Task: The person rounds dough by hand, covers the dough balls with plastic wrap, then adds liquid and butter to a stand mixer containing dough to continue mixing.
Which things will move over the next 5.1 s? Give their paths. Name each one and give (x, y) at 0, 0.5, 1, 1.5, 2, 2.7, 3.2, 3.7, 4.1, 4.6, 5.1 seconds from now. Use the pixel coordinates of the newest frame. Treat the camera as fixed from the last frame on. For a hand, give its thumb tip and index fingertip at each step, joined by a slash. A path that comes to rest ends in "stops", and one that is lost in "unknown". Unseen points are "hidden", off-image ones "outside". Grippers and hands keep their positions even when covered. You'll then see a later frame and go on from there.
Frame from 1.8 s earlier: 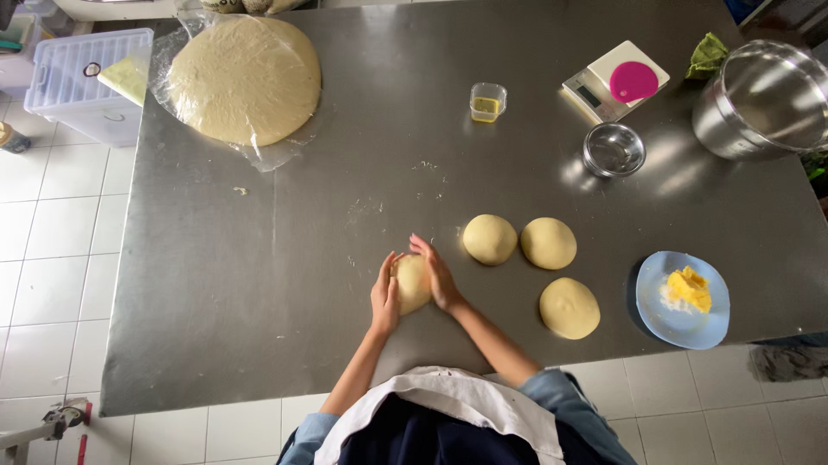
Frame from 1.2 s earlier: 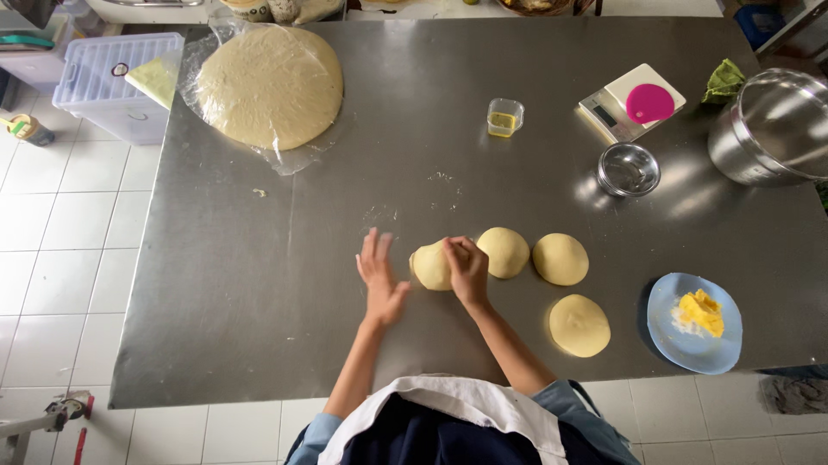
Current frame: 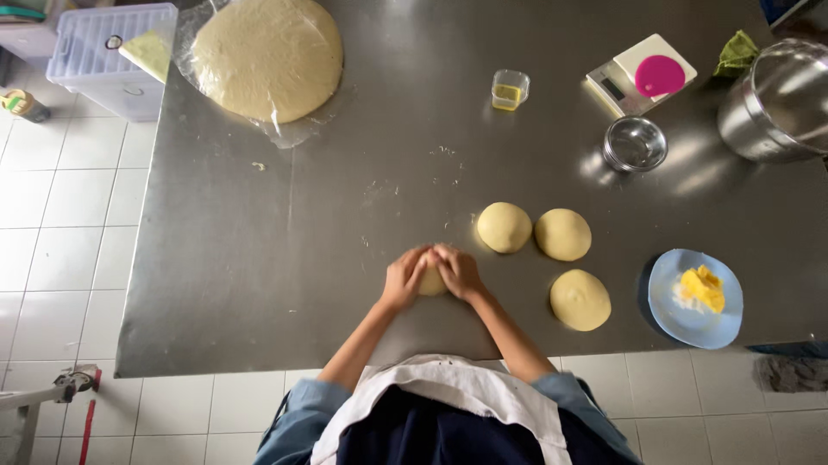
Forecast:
small round dough ball: (432, 275) (427, 294) (413, 254) (426, 272) (429, 248) (420, 279) (429, 243) (439, 271) (441, 312) (441, 253) (435, 254)
left hand: (423, 261)/(427, 248) (408, 293)/(400, 269) (362, 251)/(361, 232) (423, 258)/(428, 231) (419, 219)/(434, 214) (385, 259)/(378, 239) (390, 231)/(396, 220) (432, 247)/(443, 241) (434, 298)/(441, 282) (411, 262)/(422, 242) (421, 224)/(441, 223)
right hand: (433, 258)/(434, 262) (443, 283)/(450, 264) (388, 265)/(399, 242) (433, 252)/(430, 238) (448, 224)/(437, 220) (461, 255)/(461, 238) (449, 215)/(430, 215) (453, 248)/(444, 249) (452, 291)/(446, 279) (467, 231)/(444, 227) (453, 227)/(436, 232)

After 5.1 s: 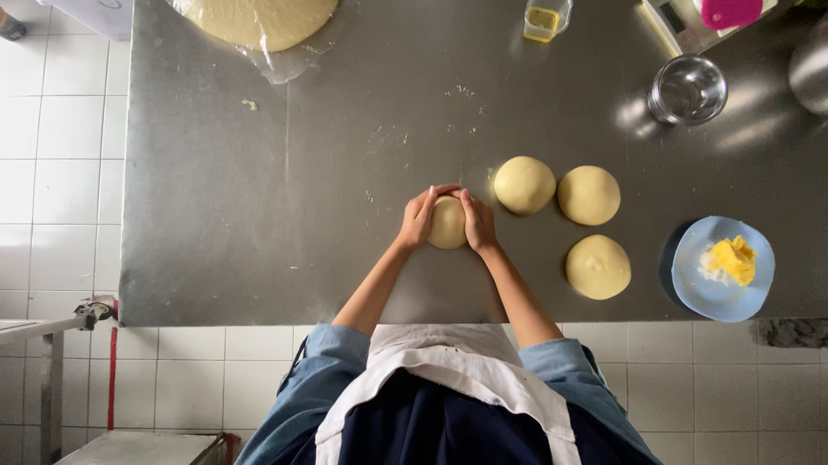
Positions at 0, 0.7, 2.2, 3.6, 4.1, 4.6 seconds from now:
small round dough ball: (446, 221) (450, 261) (455, 273) (434, 231) (540, 270) (516, 262)
left hand: (432, 188)/(454, 187) (418, 247)/(430, 223) (425, 259)/(430, 227) (406, 222)/(427, 207) (509, 248)/(535, 248) (501, 261)/(508, 246)
right hand: (468, 192)/(448, 195) (481, 260)/(476, 236) (493, 266)/(483, 244) (462, 223)/(460, 207) (585, 283)/(575, 257) (552, 259)/(534, 236)

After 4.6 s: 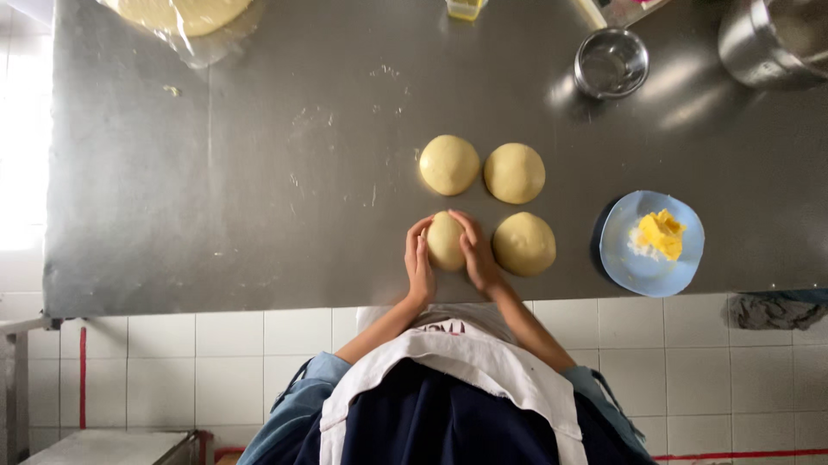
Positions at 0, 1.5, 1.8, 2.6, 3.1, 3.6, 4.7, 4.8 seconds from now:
clear plastic wrap sheet: (185, 18) (185, 18) (185, 18) (185, 18) (185, 18) (185, 18) outside outside
left hand: (418, 237)/(430, 223) (434, 221)/(450, 213) (419, 219)/(452, 216) (425, 145)/(435, 131) outside outside (254, 45)/(247, 29) (248, 42)/(241, 27)
right hand: (464, 233)/(452, 212) (467, 246)/(468, 223) (483, 232)/(467, 216) (455, 183)/(476, 148) (513, 202)/(523, 174) (561, 248)/(566, 235) (555, 242)/(550, 234) (538, 235)/(533, 229)

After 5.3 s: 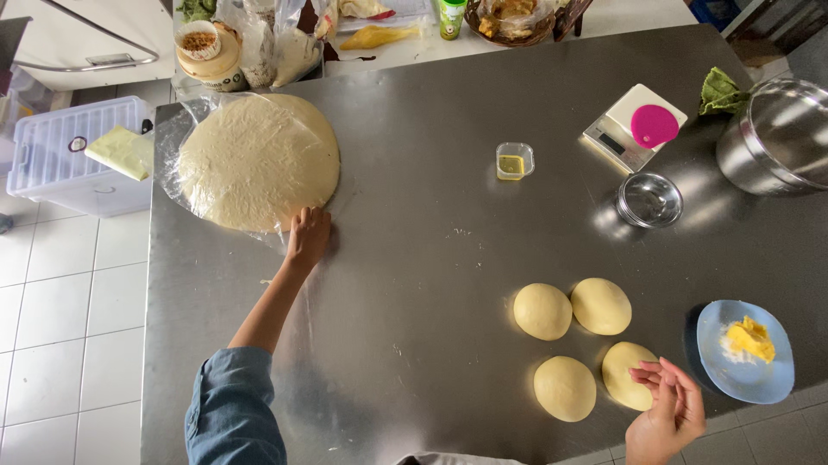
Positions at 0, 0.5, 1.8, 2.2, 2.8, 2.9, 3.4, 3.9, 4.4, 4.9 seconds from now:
clear plastic wrap sheet: (248, 168) (252, 162) hidden hidden (351, 418) (418, 389) (635, 455) (622, 388) (647, 408) (659, 409)
left hand: (323, 228)/(323, 221) (294, 203)/(296, 200) unknown
right hand: (669, 373)/(659, 364) (669, 369)/(659, 359) (661, 368)/(654, 363) (618, 344)/(615, 332) (592, 345)/(562, 322) (608, 336)/(570, 311) (684, 306)/(669, 307) (672, 291)/(671, 299) (643, 291)/(644, 276) (636, 339)/(643, 307)

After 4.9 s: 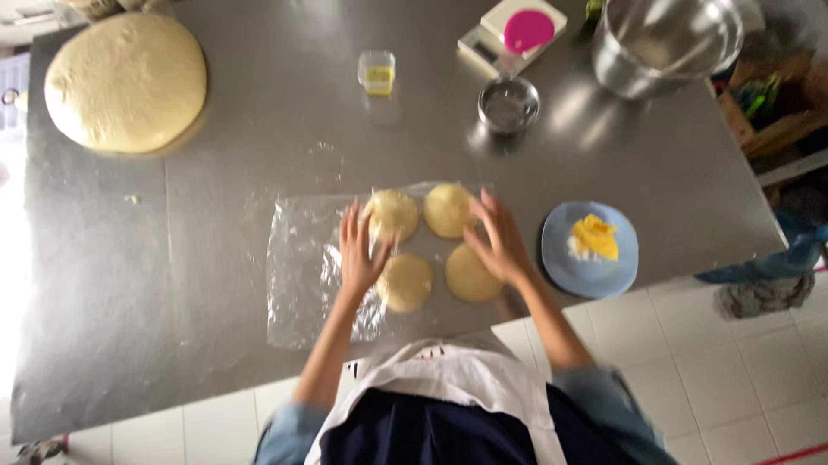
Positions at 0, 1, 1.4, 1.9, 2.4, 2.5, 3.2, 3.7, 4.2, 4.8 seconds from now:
left hand: (392, 241)/(369, 212) outside outside outside outside outside outside outside outside outside
right hand: (468, 238)/(474, 206) outside outside unknown

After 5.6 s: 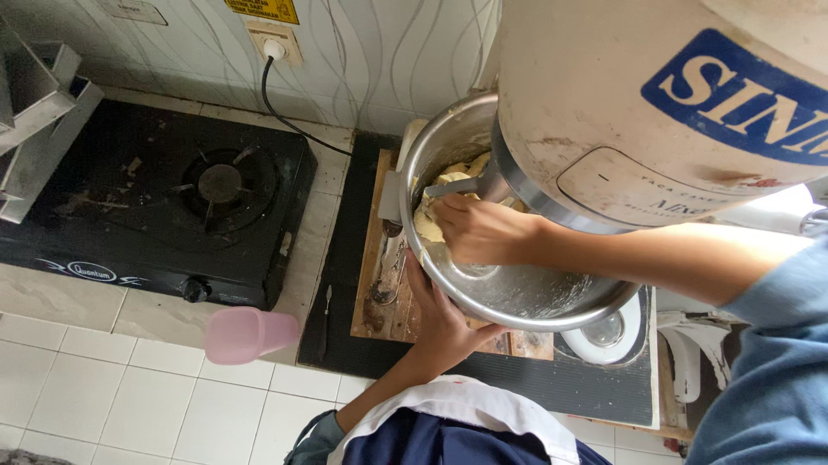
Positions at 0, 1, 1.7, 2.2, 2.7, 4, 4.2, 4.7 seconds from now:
pink plastic cup: (248, 333) (248, 333) (248, 333) (248, 333) (248, 333) (236, 363) (148, 463) outside
left hand: (512, 331)/(432, 276) (513, 331)/(434, 280) (512, 332)/(435, 282) (511, 333)/(432, 281) (510, 331)/(430, 275) (226, 377)/(135, 402) outside outside
right hand: (476, 234)/(470, 222) (497, 243)/(482, 228) (485, 250)/(476, 237) (453, 234)/(434, 216) (467, 235)/(471, 225) (418, 344)/(414, 336) (291, 360)/(291, 352) outside

